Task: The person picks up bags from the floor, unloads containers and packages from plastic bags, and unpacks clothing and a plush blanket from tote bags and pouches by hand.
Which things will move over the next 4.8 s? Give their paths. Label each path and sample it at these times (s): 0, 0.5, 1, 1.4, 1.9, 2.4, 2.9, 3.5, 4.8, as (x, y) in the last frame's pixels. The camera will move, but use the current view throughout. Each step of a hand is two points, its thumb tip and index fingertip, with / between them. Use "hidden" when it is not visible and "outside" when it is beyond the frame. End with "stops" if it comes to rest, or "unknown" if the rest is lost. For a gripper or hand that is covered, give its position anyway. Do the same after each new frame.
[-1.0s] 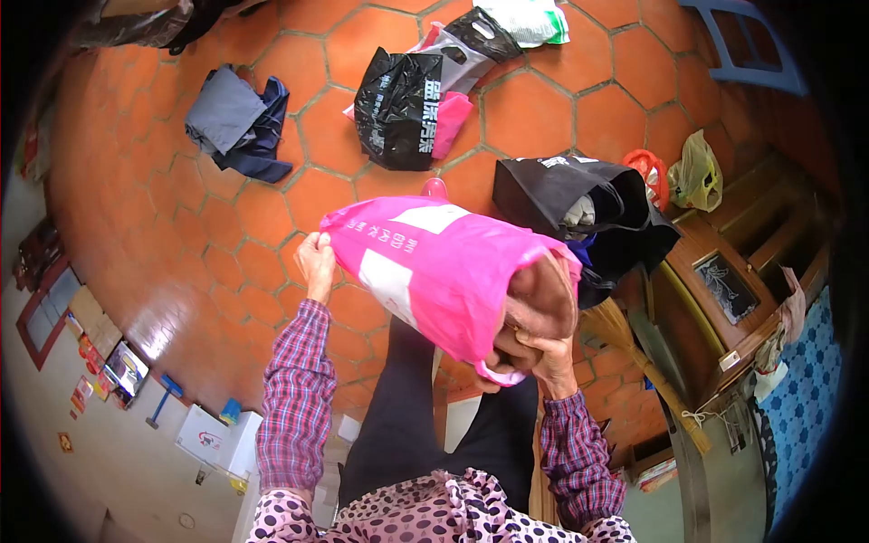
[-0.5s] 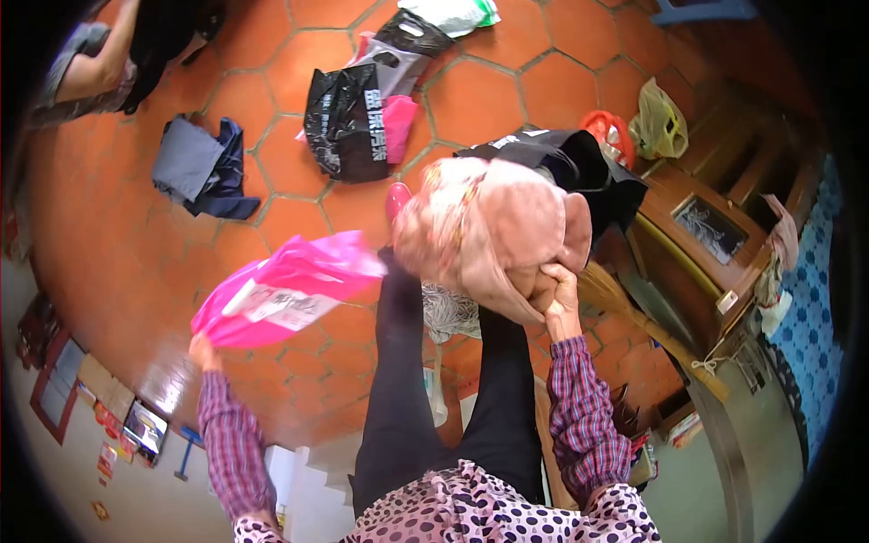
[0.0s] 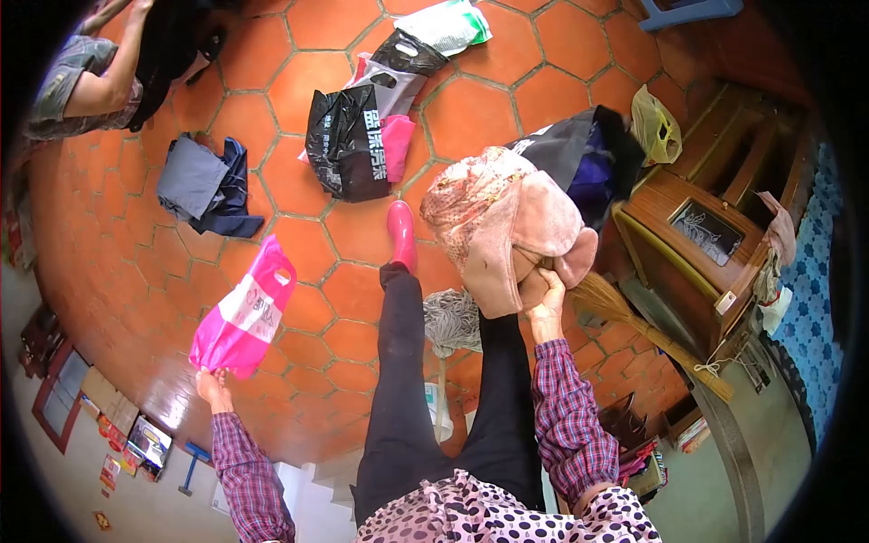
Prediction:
pink plastic bag with white label: (247, 312) (284, 238) stops
pink floral plush jacket: (505, 228) (468, 248) (414, 295) (405, 308) (404, 293) (403, 325) (384, 295) (376, 303) (400, 346)
left hand: (199, 365)/(204, 364) (363, 284)/(384, 288) (365, 289)/(368, 287) (357, 354)/(344, 324) (372, 391)/(342, 363) (349, 423)/(355, 413) (314, 418)/(322, 408) (323, 430)/(328, 417) (413, 490)/(361, 465)
right hand: (540, 268)/(530, 254) (481, 307)/(485, 286) (421, 361)/(415, 355) (428, 369)/(406, 358) (474, 298)/(470, 271) (453, 322)/(473, 310) (420, 350)/(444, 326) (444, 334)/(443, 304) (394, 346)/(332, 341)

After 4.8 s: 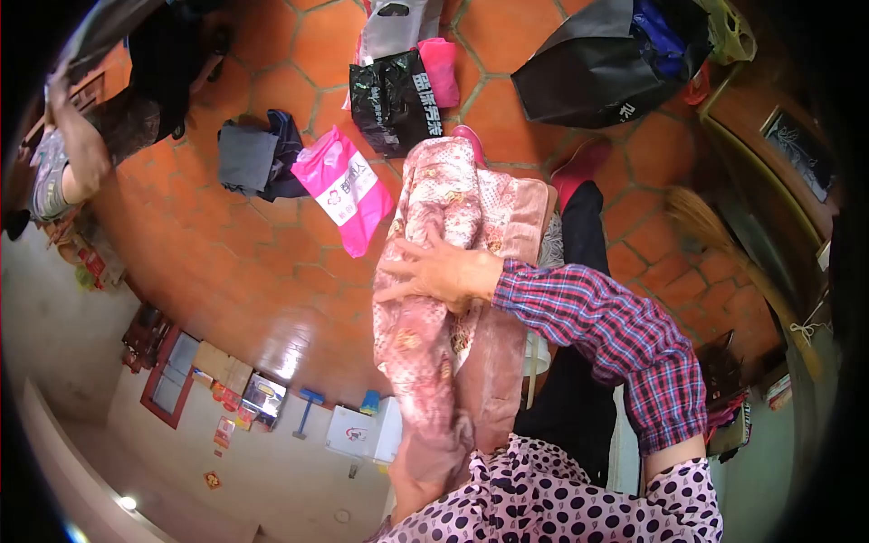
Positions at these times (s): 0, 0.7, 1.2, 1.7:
pink floral plush jacket: (451, 292) (470, 283) (445, 332) (489, 263)
left hand: (455, 450)/(411, 420) (423, 463)/(418, 445) (438, 492)/(365, 430) (438, 350)/(397, 297)
right hand: (447, 292)/(376, 294) (436, 368)/(418, 347) (445, 343)/(426, 312) (494, 326)/(478, 311)

